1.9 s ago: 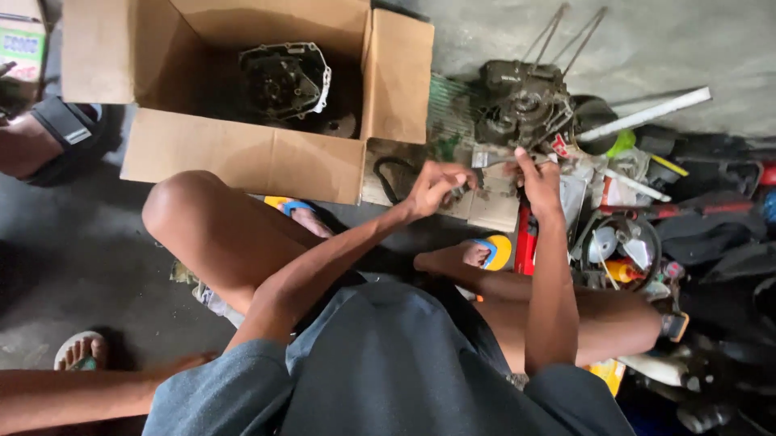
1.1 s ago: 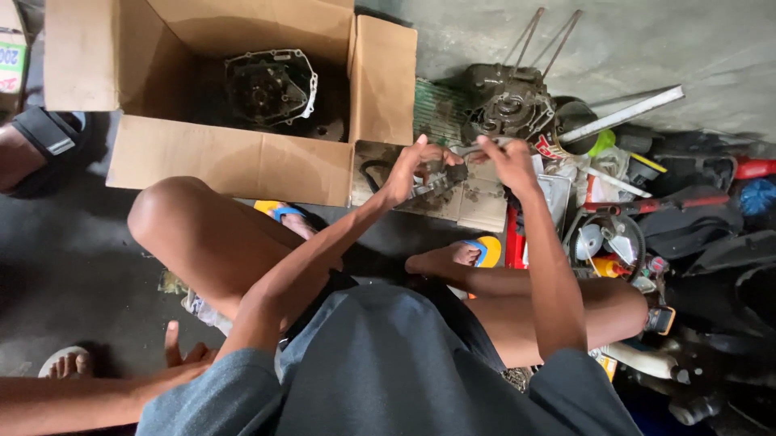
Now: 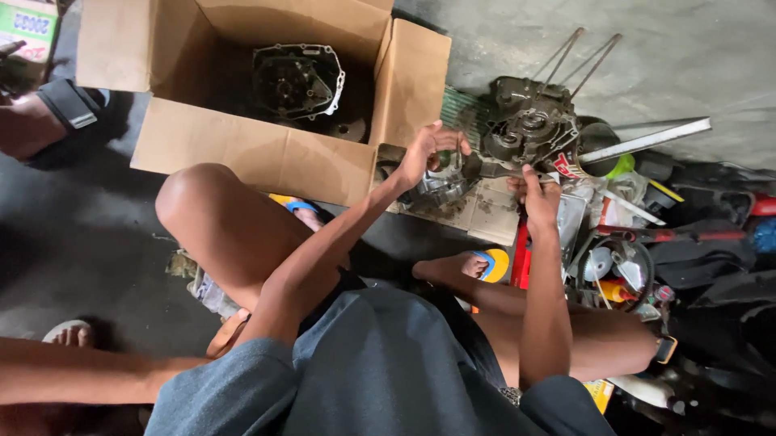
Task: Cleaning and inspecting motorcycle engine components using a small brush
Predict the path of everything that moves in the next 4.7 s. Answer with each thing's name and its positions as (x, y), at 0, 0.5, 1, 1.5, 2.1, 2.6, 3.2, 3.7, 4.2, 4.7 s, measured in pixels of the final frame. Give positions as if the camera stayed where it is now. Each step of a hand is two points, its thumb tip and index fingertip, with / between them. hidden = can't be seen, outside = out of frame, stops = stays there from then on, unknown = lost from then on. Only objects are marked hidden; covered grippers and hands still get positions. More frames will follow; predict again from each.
small paintbrush: (501, 171) (486, 174) (424, 199) (455, 188) (486, 173) (401, 218) (520, 171) (454, 200) (472, 204) (472, 206)
crankcase half with long studs and black hose: (439, 182) (435, 177) (439, 176) (435, 179) (436, 183) (436, 181) (438, 180) (454, 181) (470, 181) (468, 180)
left hand: (440, 122)/(469, 143) (428, 115)/(461, 136) (429, 106)/(461, 130) (436, 115)/(464, 127) (435, 122)/(461, 136) (432, 116)/(458, 128) (441, 122)/(467, 138) (494, 114)/(498, 148) (528, 107)/(522, 145) (522, 101)/(517, 137)
right hand: (529, 168)/(518, 178) (485, 175)/(491, 177) (417, 217)/(422, 206) (458, 176)/(469, 206) (483, 171)/(490, 177) (407, 236)/(410, 228) (525, 172)/(525, 169) (448, 212)/(456, 206) (487, 216)/(478, 215) (475, 220)/(479, 211)

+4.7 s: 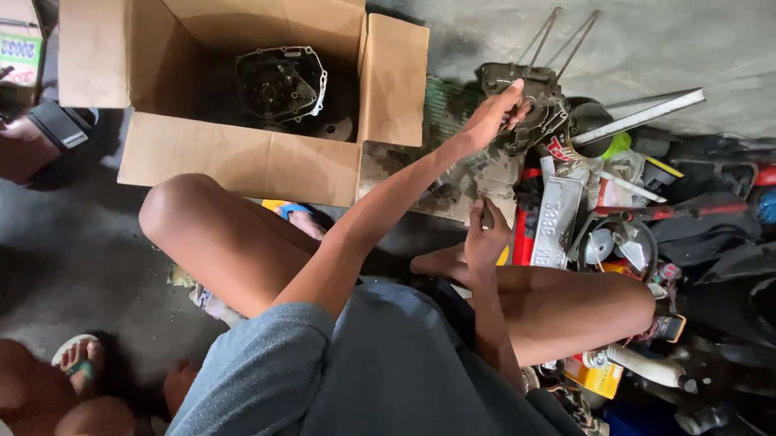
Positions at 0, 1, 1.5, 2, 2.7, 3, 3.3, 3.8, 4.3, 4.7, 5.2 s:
small paintbrush: (473, 193) (469, 185) (482, 188) (482, 180) (483, 172) (483, 160) (479, 155) (484, 152) (494, 153) (489, 158) (462, 169)
crankcase half with long studs and black hose: (467, 167) (462, 166) (461, 166) (456, 161) (451, 166) (456, 166) (453, 168) (457, 164) (457, 163) (457, 163) (446, 162)
left hand: (516, 82)/(514, 119) (518, 82)/(514, 114) (518, 87)/(520, 116) (505, 82)/(510, 108) (498, 81)/(506, 108) (502, 87)/(511, 115) (507, 97)/(511, 122) (508, 100)/(516, 124) (509, 97)/(518, 121) (506, 92)/(520, 123) (487, 78)/(508, 110)
right hand: (477, 206)/(480, 198) (478, 196)/(480, 191) (493, 193)/(486, 194) (495, 189)/(490, 187) (499, 183)/(493, 178) (504, 171)/(492, 172) (491, 143)/(480, 149) (499, 141)/(491, 156) (511, 153)/(502, 161) (505, 158)/(498, 175) (474, 173)/(477, 169)

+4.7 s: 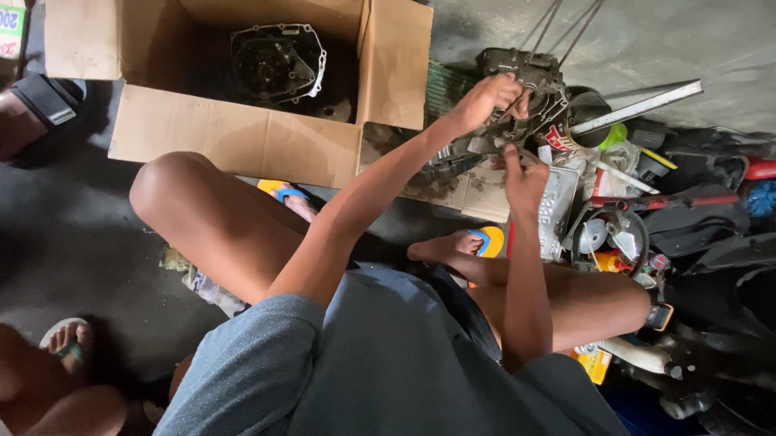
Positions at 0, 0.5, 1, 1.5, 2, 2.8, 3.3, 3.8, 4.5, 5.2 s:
small paintbrush: (492, 147) (465, 157) (510, 154) (455, 170) (452, 170) (444, 174) (472, 162) (467, 151) (456, 155) (495, 161)
crankcase half with long studs and black hose: (461, 151) (449, 150) (439, 148) (443, 151) (441, 149) (446, 153) (444, 149) stops
left hand: (513, 79)/(525, 111) (494, 64)/(514, 99) (463, 76)/(484, 102) (455, 89)/(479, 110) (445, 85)/(476, 110) (444, 92)/(473, 118) (443, 90)/(473, 116) (447, 90)/(475, 109) (445, 87)/(476, 110) (445, 89)/(477, 116)
right hand: (508, 148)/(501, 164) (478, 162)/(479, 158) (520, 157)/(520, 159) (457, 174)/(462, 169) (460, 171)/(459, 176) (442, 182)/(448, 176) (493, 156)/(482, 175) (476, 151)/(471, 154) (467, 158)/(460, 160) (498, 161)/(496, 164)

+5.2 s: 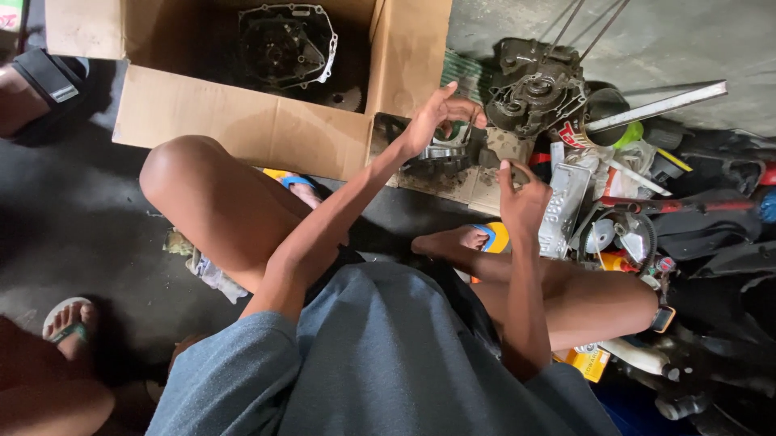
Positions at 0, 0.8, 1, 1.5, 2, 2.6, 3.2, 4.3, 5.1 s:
small paintbrush: (500, 163) (498, 163) (510, 133) (507, 127) (518, 145) (524, 163) (517, 160) (544, 145) (484, 183)
right hand: (503, 164)/(500, 167) (498, 165)/(504, 168) (525, 130)/(510, 139) (534, 119)/(521, 131) (538, 140)/(525, 152) (547, 158)/(533, 170) (547, 154)/(536, 168) (574, 155)/(564, 157) (478, 198)/(477, 197)

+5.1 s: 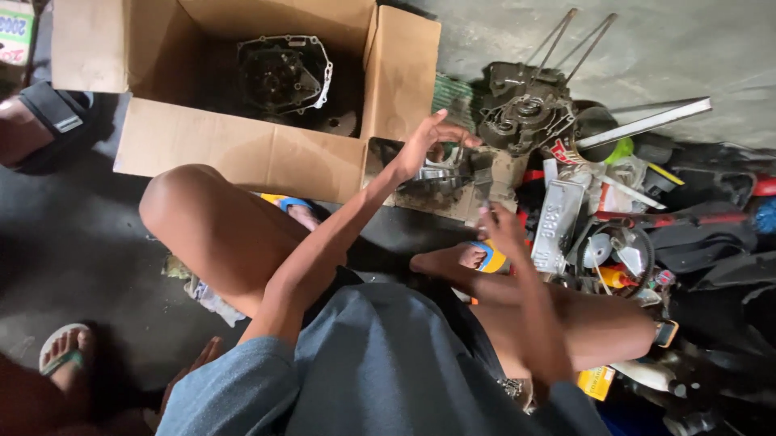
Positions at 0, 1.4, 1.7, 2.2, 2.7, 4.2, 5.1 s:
small paintbrush: (484, 197) (486, 185) (506, 181) (506, 175) (515, 162) (497, 171) (506, 165)
left hand: (442, 111)/(472, 142) (462, 132)/(467, 158) (455, 126)/(464, 156) (452, 124)/(466, 154) (465, 130)/(469, 165) (471, 144)/(471, 160) (468, 140)/(465, 160)
right hand: (478, 212)/(478, 210) (500, 188)/(512, 199) (513, 184)/(528, 186) (514, 179)/(528, 183) (528, 166)/(534, 189) (507, 175)/(523, 180) (515, 171)/(524, 182)

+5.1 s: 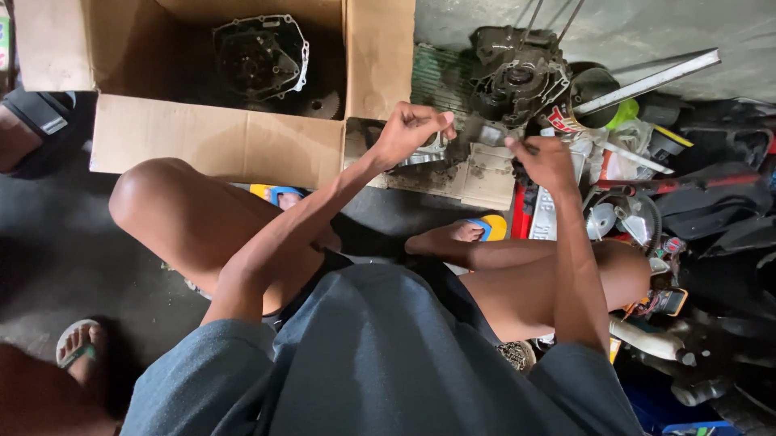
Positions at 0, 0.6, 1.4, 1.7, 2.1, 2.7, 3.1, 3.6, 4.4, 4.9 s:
small paintbrush: (500, 139) (512, 137) (480, 142) (507, 153) (491, 174) (482, 180) (461, 188) (442, 173) (438, 145) (447, 137)
crankcase half with long studs and black hose: (424, 145) (430, 145) (440, 153) (426, 172) (419, 171) (417, 179) (419, 182) (413, 185) (405, 177) (404, 180)
left hand: (451, 114)/(450, 137) (453, 113)/(450, 132) (462, 130)/(461, 139) (438, 193)/(439, 199) (452, 247)/(450, 250) (445, 277)/(440, 276) (447, 283)/(439, 282) (443, 282)/(438, 279) (451, 268)/(445, 269) (447, 269)/(441, 272)
right hand: (509, 145)/(520, 156) (521, 141)/(533, 148) (495, 141)/(502, 158) (518, 153)/(534, 167) (501, 175)/(517, 178) (493, 178)/(507, 176) (468, 185)/(486, 186) (446, 166)/(466, 165) (437, 142)/(460, 141) (455, 130)/(466, 137)

